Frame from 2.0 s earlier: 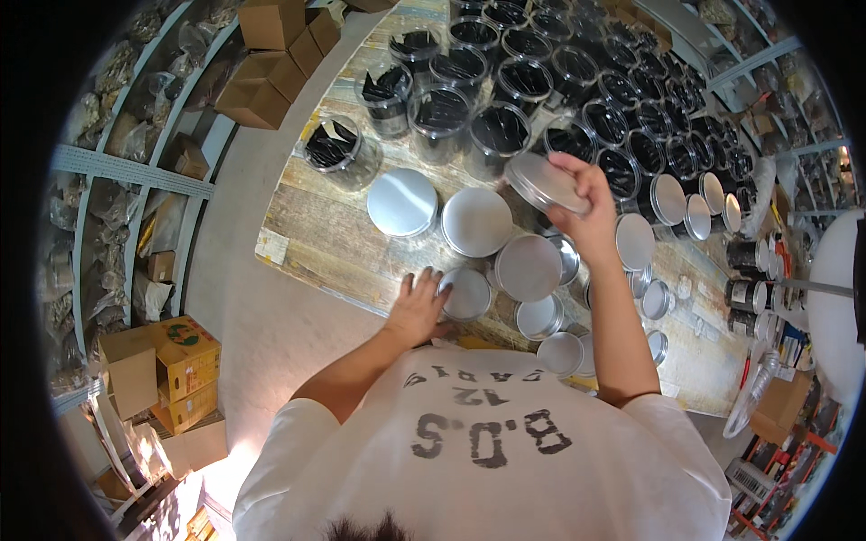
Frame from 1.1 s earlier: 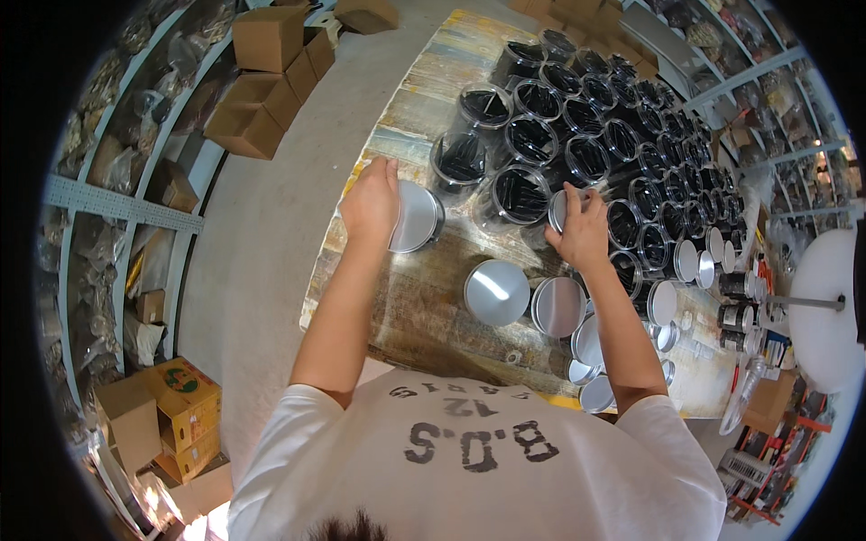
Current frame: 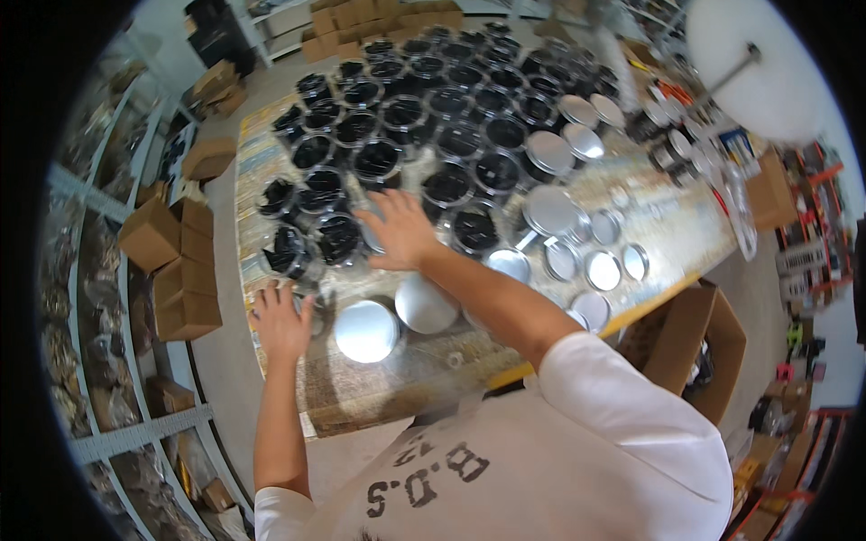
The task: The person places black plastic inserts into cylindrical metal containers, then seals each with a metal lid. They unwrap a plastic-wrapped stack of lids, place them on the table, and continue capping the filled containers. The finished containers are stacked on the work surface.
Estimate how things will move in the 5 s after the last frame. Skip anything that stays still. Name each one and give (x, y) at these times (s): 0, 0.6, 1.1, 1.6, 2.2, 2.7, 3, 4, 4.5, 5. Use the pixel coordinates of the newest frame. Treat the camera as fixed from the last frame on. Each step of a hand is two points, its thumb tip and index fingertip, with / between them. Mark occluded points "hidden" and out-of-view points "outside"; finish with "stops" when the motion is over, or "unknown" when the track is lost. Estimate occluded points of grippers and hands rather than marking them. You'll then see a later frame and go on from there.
round silver metal lid: hidden (517, 314) (531, 318) (488, 198) (487, 230) (475, 234) stops
round silver metal lid: (590, 311) (581, 312) (589, 262) (492, 152) (489, 185) (483, 188) (504, 188) stops
round silver metal lid: hidden hidden hidden hidden hidden hidden hidden (592, 331) (474, 199) (435, 198)
round silver metal lid: hidden hidden hidden hidden hidden hidden hidden hidden (556, 149) (494, 138)
left hand: (308, 300)/(288, 282) (526, 357)/(533, 309) (542, 346)/(538, 320) (508, 221)/(478, 183) (492, 263)/(486, 214) (483, 250)/(470, 218) (488, 240)/(489, 215) (605, 326)/(595, 315) (500, 211)/(465, 172) (462, 208)/(449, 165)
right hand: (373, 262)/(359, 209) (550, 363)/(541, 314) (578, 297)/(581, 236) (488, 182)/(504, 141) (487, 220)/(472, 164) (462, 205)/(459, 179) (586, 179)/(585, 158) (661, 312)/(642, 312) (556, 189)/(535, 128) (493, 171)/(475, 123)

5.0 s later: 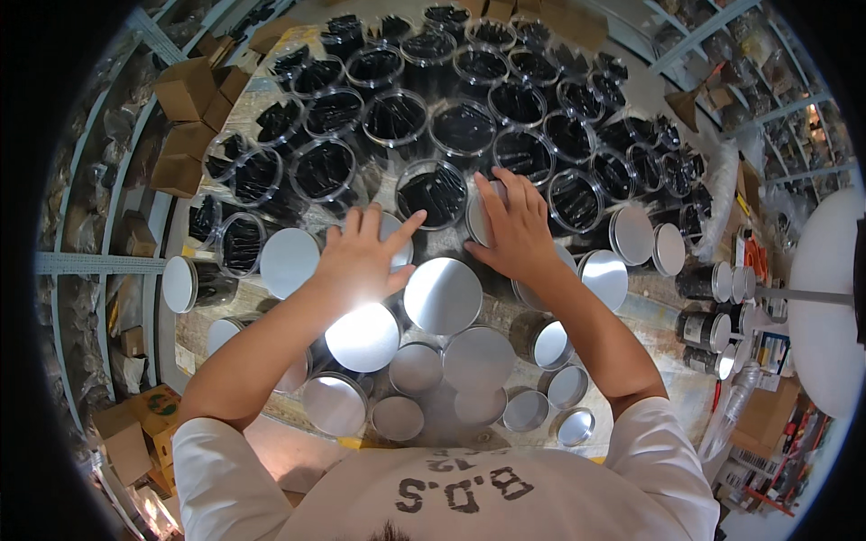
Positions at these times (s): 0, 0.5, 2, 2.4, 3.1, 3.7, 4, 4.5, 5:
round silver metal lid: (490, 212) (482, 219) (498, 231) stops
round silver metal lid: (595, 344) (595, 344) (595, 344) (595, 344) (595, 344) (614, 325) (707, 256) (689, 210) (698, 217)
lidded jar of black inserts: (599, 283) (599, 283) (643, 506) (670, 440) (718, 386) stops
left hand: (402, 272)/(416, 213) (396, 252)/(416, 207) (615, 472)/(633, 474) (663, 445)/(668, 417) (558, 427)/(560, 418) (566, 389)/(571, 379) (618, 291)/(616, 277) (627, 305)/(629, 305) (623, 317)/(625, 316)
right hand: (474, 244)/(480, 177) (454, 243)/(468, 179) outside/(666, 538) (704, 436)/(703, 416) (703, 393)/(716, 383) (593, 339)/(611, 300) (682, 266)/(716, 246) (673, 225)/(692, 221) (670, 227)/(686, 192)

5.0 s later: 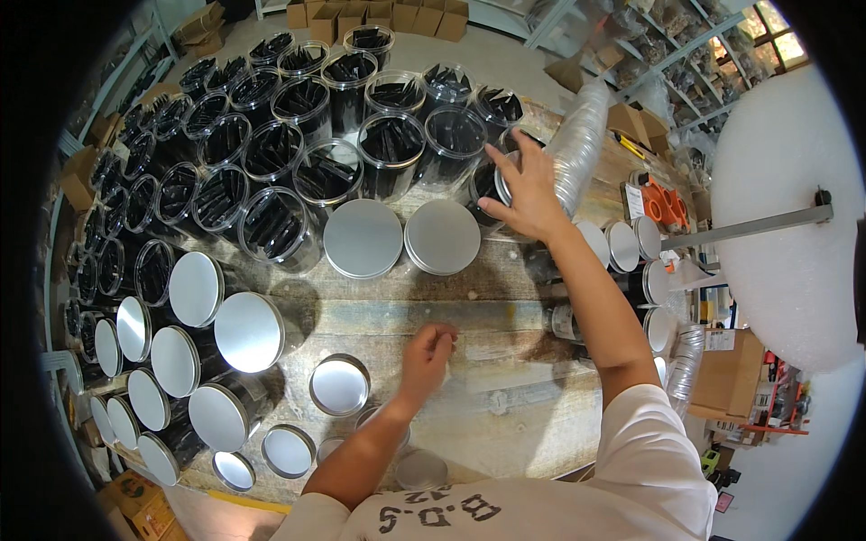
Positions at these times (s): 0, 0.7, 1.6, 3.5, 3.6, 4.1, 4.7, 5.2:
round silver metal lid: (514, 177) (509, 232) (674, 432) (599, 355) stops
clear jar of black inserts: (492, 197) (495, 250) (600, 429) (583, 357) stops
lidded jar of black inserts: (441, 239) (441, 239) (441, 239) (644, 481) (648, 477) (547, 427) (539, 398) (494, 321)
left hand: (447, 335)/(454, 333) (444, 368)/(451, 364) (534, 407)/(577, 398) (549, 428)/(568, 395) (509, 454)/(558, 423) (512, 449)/(498, 401) (486, 449)/(517, 421) (425, 357)/(414, 299)
right hand: (479, 204)/(489, 151) (496, 256)/(496, 192) (650, 441)/(657, 411) (636, 500)/(653, 474) (655, 500)/(655, 460) (573, 361)/(540, 359) (548, 333)/(511, 352) (561, 228)/(549, 189)

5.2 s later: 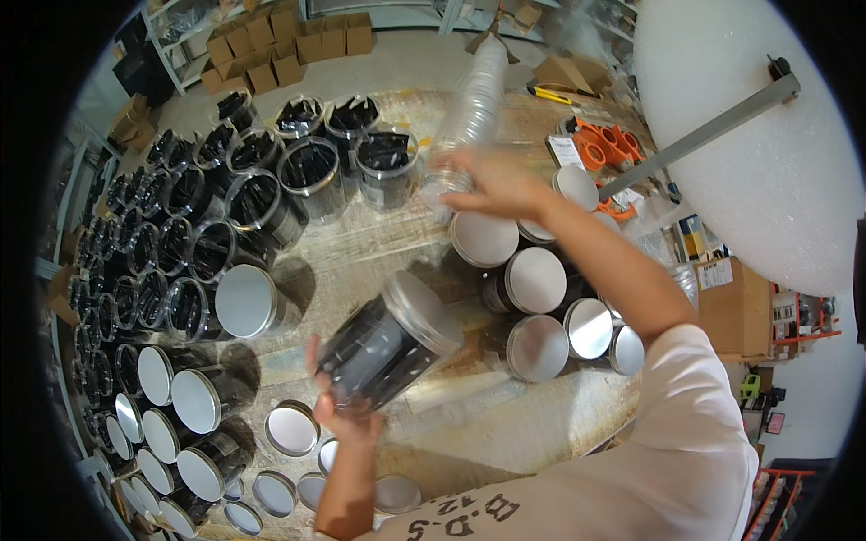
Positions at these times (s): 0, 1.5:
lidded jar of black inserts: (386, 344) (424, 305)
plastic-wrapped stack of lids: (468, 124) (789, 353)
left hand: (320, 395)/(317, 337) (427, 328)/(400, 258)

